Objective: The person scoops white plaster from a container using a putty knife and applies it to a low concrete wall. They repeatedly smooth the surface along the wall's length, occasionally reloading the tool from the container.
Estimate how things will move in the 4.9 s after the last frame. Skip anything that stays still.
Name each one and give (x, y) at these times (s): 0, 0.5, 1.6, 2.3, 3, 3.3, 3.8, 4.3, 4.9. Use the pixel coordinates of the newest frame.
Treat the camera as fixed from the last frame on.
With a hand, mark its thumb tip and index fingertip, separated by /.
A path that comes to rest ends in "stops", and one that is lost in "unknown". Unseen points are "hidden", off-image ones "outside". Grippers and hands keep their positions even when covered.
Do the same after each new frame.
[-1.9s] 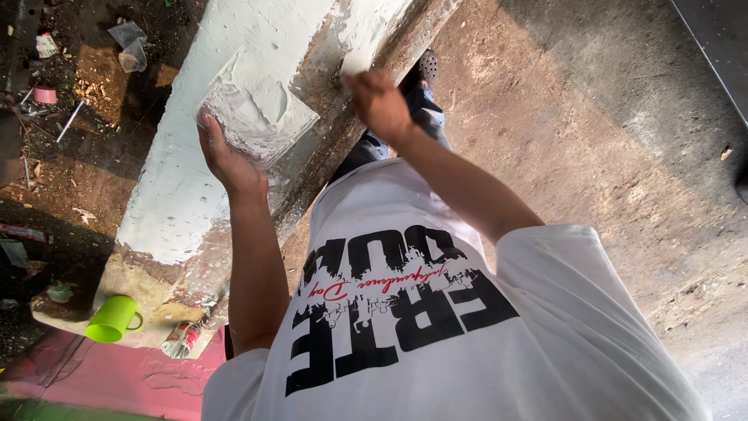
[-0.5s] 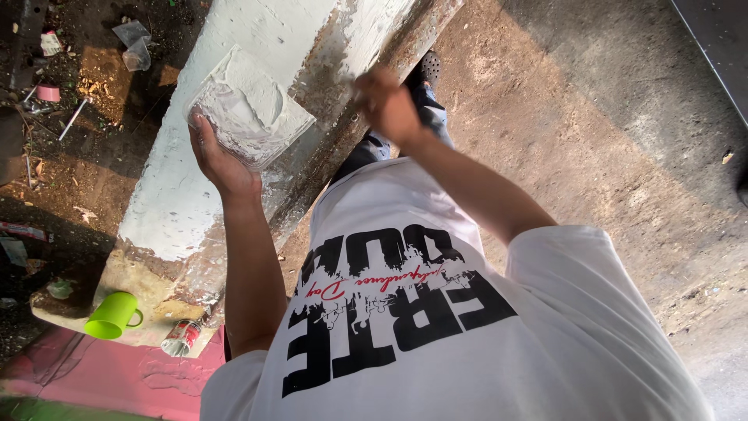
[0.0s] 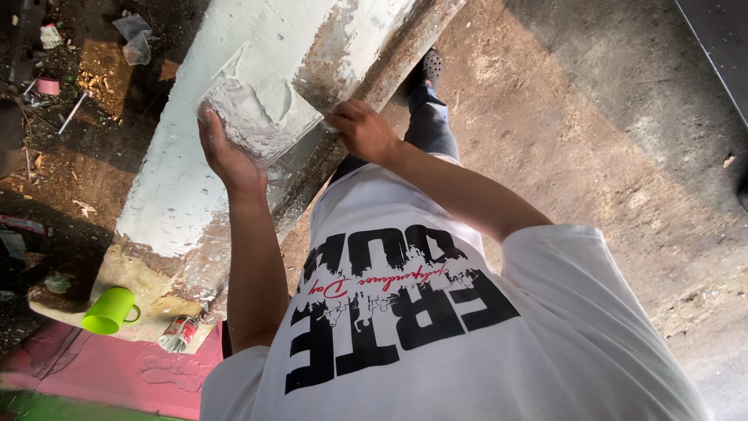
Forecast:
square plastic plaster tray: (257, 104) (261, 104) (261, 93) (351, 41) (382, 58) (352, 45) (366, 8) (367, 19) (412, 4)
small flat putty spreader: (328, 119) hidden (324, 64) (406, 36) (432, 39) (436, 28) (396, 10) outside outside
left hand: (204, 111)/(208, 87) (210, 114)/(214, 90) (211, 104)/(212, 79) (336, 64)/(332, 36) (340, 38)/(352, 25) (307, 27)/(319, 11) (363, 16)/outside (344, 10)/(346, 9) outside

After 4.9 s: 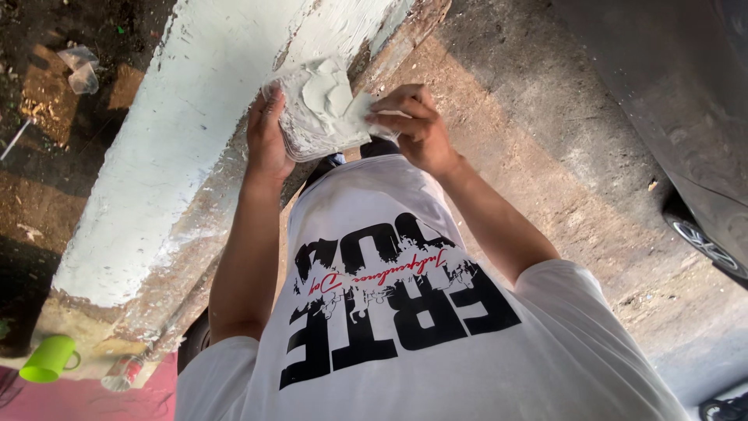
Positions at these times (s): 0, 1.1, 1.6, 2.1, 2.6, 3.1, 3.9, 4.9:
square plastic plaster tray: (316, 110) (176, 185) (164, 188) (167, 191) (163, 189) (162, 181) (176, 170) (184, 136)
small flat putty spreader: (369, 115) (300, 101) (248, 163) (272, 128) (300, 88) (269, 141) (302, 98) (257, 152)
left hand: (277, 93)/(289, 78) (149, 202)/(153, 182) (131, 208)/(138, 191) (134, 210)/(141, 192) (128, 208)/(143, 193) (121, 202)/(123, 181) (130, 186)/(135, 164) (139, 161)/(143, 140)
right hand: (386, 116)/(367, 118) (311, 108)/(306, 105) (268, 169)/(249, 157) (311, 80)/(292, 69) (297, 100)/(282, 90) (287, 149)/(267, 133) (315, 116)/(296, 103) (271, 161)/(255, 147)

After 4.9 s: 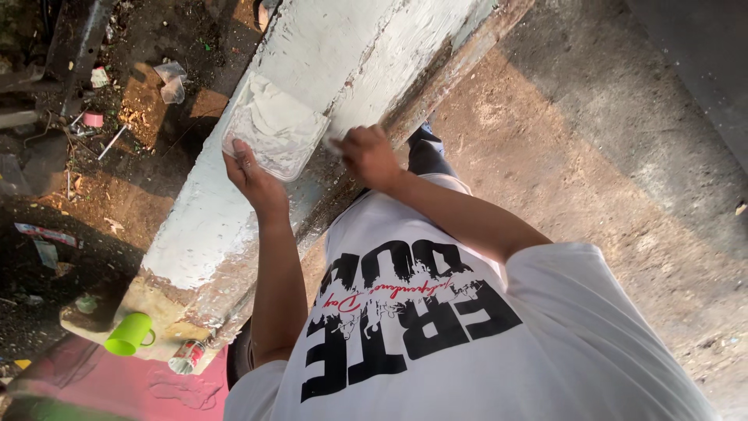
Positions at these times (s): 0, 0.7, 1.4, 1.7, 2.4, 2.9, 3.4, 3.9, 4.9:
square plastic plaster tray: (275, 126) (337, 96) (267, 124) (271, 129) (262, 144) (260, 143) (266, 134) (269, 127) (257, 150)
small flat putty spreader: (334, 145) (373, 83) (384, 87) (379, 94) (372, 90) (380, 105) (392, 95) (405, 87) (436, 39)
left hand: (237, 146)/(240, 129) (340, 117)/(330, 92) (233, 142)/(243, 132) (236, 147)/(246, 133) (226, 159)/(238, 146) (225, 159)/(238, 150) (230, 150)/(245, 145) (234, 145)/(245, 135) (222, 165)/(234, 155)
right hand: (346, 155)/(334, 140) (378, 82)/(369, 71) (395, 92)/(380, 81) (382, 99)/(359, 95) (387, 97)/(364, 98) (389, 98)/(368, 98) (397, 86)/(376, 87) (409, 84)/(392, 80) (422, 29)/(417, 20)

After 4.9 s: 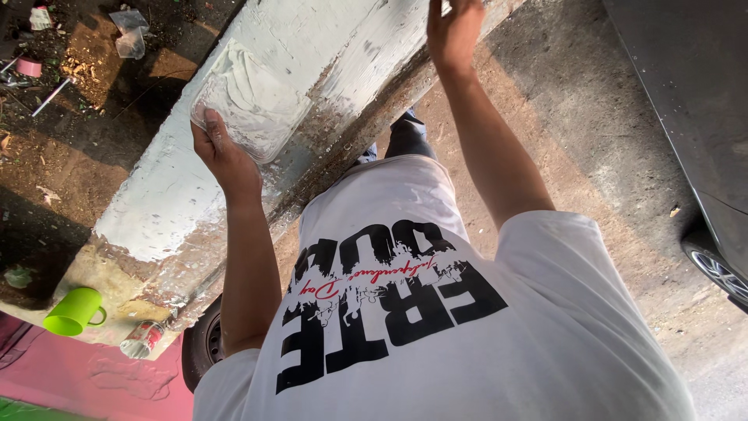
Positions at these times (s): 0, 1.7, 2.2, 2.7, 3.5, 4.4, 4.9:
square plastic plaster tray: (249, 102) (260, 87) (263, 67) (272, 65) (277, 62) (275, 70) (265, 82)
small flat putty spreader: (444, 7) hidden (321, 115) (354, 91) (410, 49) outside outside
left hand: (208, 114)/(221, 106) (216, 98)/(209, 84) (219, 78)/(213, 64) (231, 75)/(221, 63) (237, 74)/(232, 59) (236, 83)/(234, 68) (223, 95)/(215, 80)

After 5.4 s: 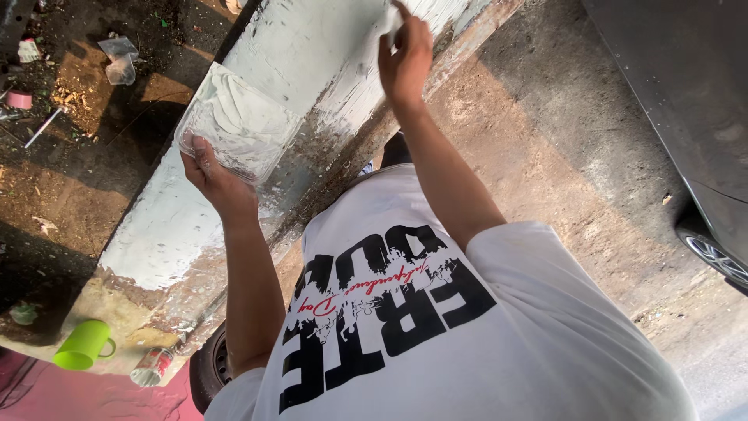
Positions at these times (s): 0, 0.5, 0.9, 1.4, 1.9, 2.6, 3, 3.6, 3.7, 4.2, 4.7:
square plastic plaster tray: (237, 125) (237, 127) (254, 123) (272, 100) (277, 93) (276, 85) (276, 89) (274, 97) (270, 101) (285, 97) (292, 88)
small flat putty spreader: (395, 23) (398, 22) (383, 20) (379, 8) (379, 38) (452, 3) (325, 145) (403, 39) (412, 26) (373, 82) (363, 93)
left hand: (198, 143)/(192, 128) (198, 148)/(191, 133) (212, 139)/(203, 126) (230, 116)/(219, 102) (237, 108)/(224, 102) (240, 100)/(227, 88) (237, 107)/(221, 101) (234, 115)/(221, 104) (233, 117)/(218, 108) (244, 108)/(230, 97) (252, 101)/(241, 88)
right hand: (386, 32)/(380, 13) (387, 30)/(389, 5) (377, 26)/(375, 2) (374, 9)/outside (382, 57)/(373, 27) outside (337, 151)/(324, 137) unknown

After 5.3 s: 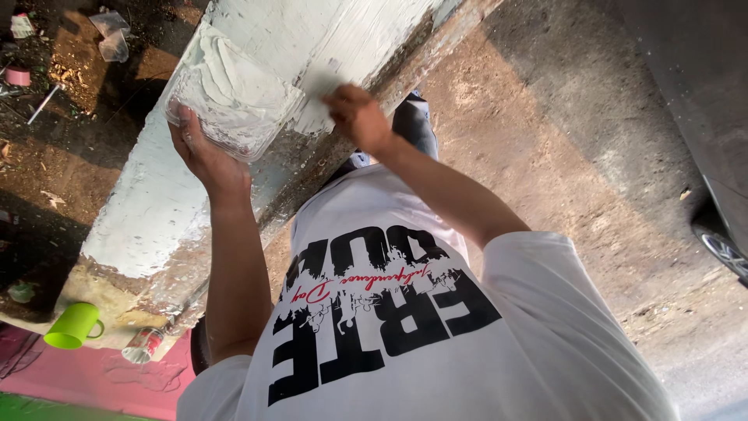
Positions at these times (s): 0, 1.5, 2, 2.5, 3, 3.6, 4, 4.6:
square plastic plaster tray: (234, 91) (199, 113) (197, 117) (220, 108) (274, 105) (347, 99) (354, 63) (408, 26)
small flat putty spreader: (324, 99) hidden (297, 154) (328, 125) (373, 84) (423, 82) outside outside
left hand: (181, 110)/(173, 93) (155, 136)/(145, 118) (152, 137)/(141, 125) (173, 128)/(165, 112) (222, 98)/(230, 75) (296, 83)/(310, 60) (298, 52)/(308, 25) (355, 11)/outside

